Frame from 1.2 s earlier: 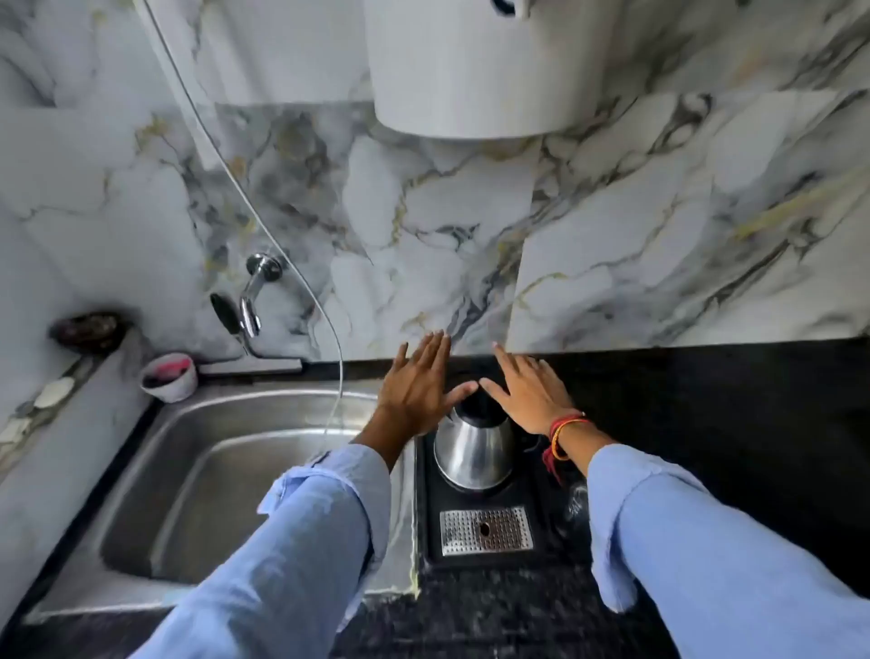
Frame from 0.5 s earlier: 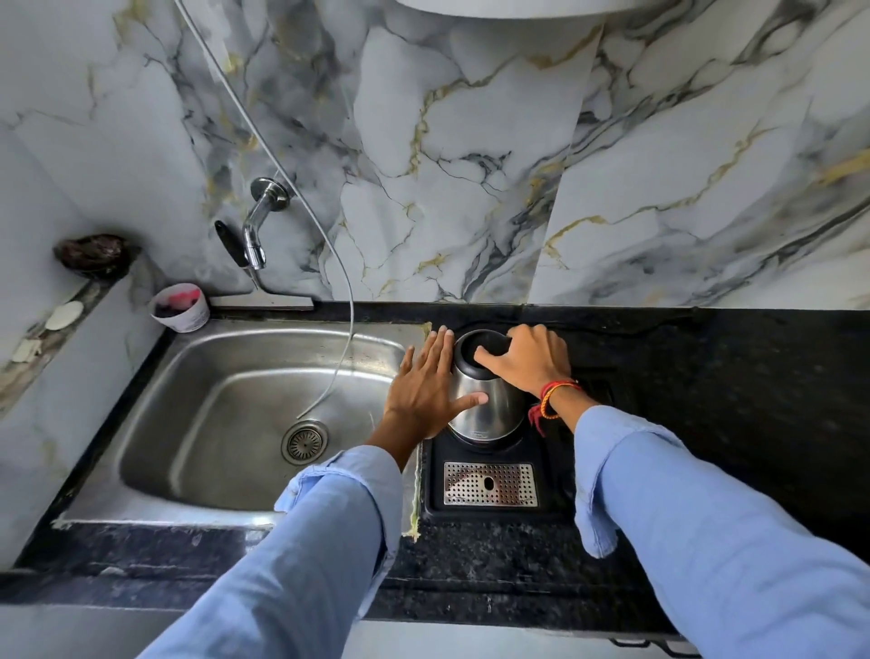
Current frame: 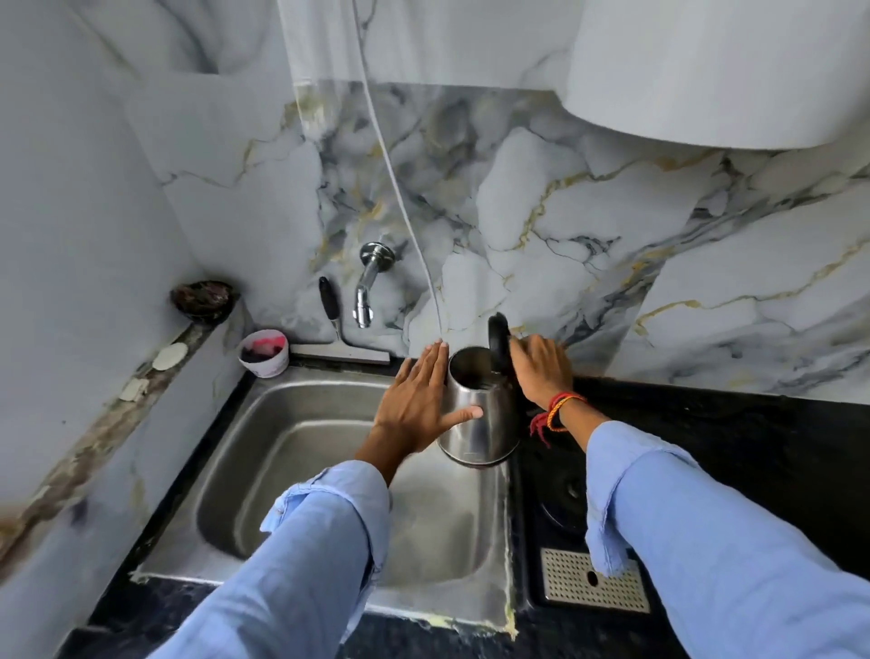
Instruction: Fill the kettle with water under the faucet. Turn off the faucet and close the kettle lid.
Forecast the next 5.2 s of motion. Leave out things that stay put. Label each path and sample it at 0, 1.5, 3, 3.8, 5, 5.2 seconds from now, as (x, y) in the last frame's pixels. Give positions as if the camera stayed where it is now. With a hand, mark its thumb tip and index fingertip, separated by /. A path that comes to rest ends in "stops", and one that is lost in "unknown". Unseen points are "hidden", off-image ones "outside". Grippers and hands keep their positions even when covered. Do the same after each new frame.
stainless steel electric kettle with black lid: (480, 408) (348, 374) (349, 371) (348, 373) (383, 398) (409, 393)
left hand: (480, 409)/(441, 345) (360, 321)/(362, 315) (359, 364)/(340, 322) (357, 366)/(337, 324) (373, 324)/(379, 356) (432, 364)/(411, 312)
right hand: (509, 344)/(518, 355) (398, 320)/(398, 345) (398, 316)/(399, 339) (394, 315)/(397, 343) (425, 332)/(434, 372) (451, 325)/(463, 363)

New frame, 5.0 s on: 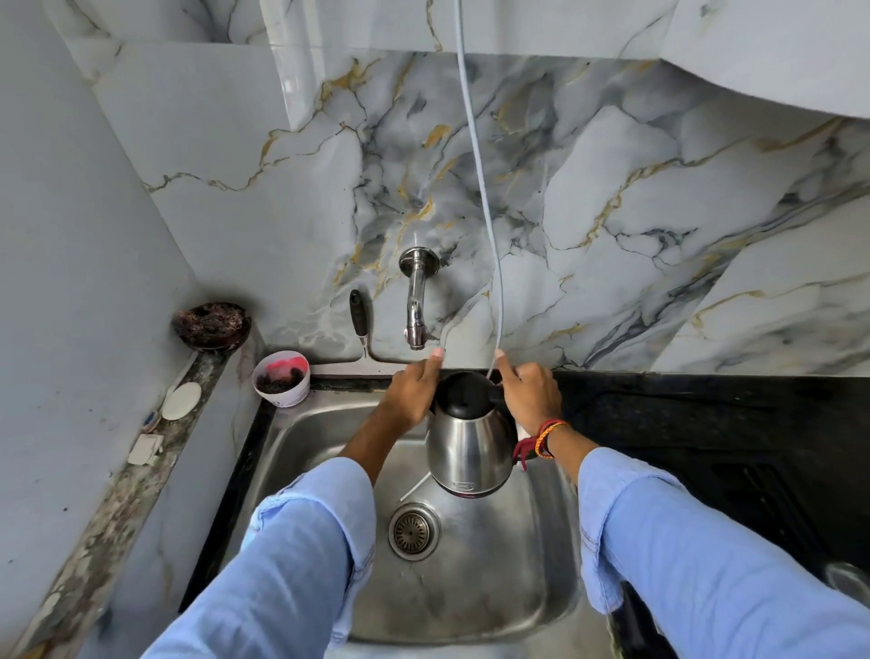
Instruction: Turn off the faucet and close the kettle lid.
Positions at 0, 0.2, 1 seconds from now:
stainless steel electric kettle with black lid: (470, 438) (505, 431) (710, 501)
left hand: (443, 349)/(446, 382) (532, 396)/(487, 331) (745, 487)/(674, 410)
right hand: (500, 352)/(514, 397) (535, 343)/(556, 388) (743, 412)/(739, 449)

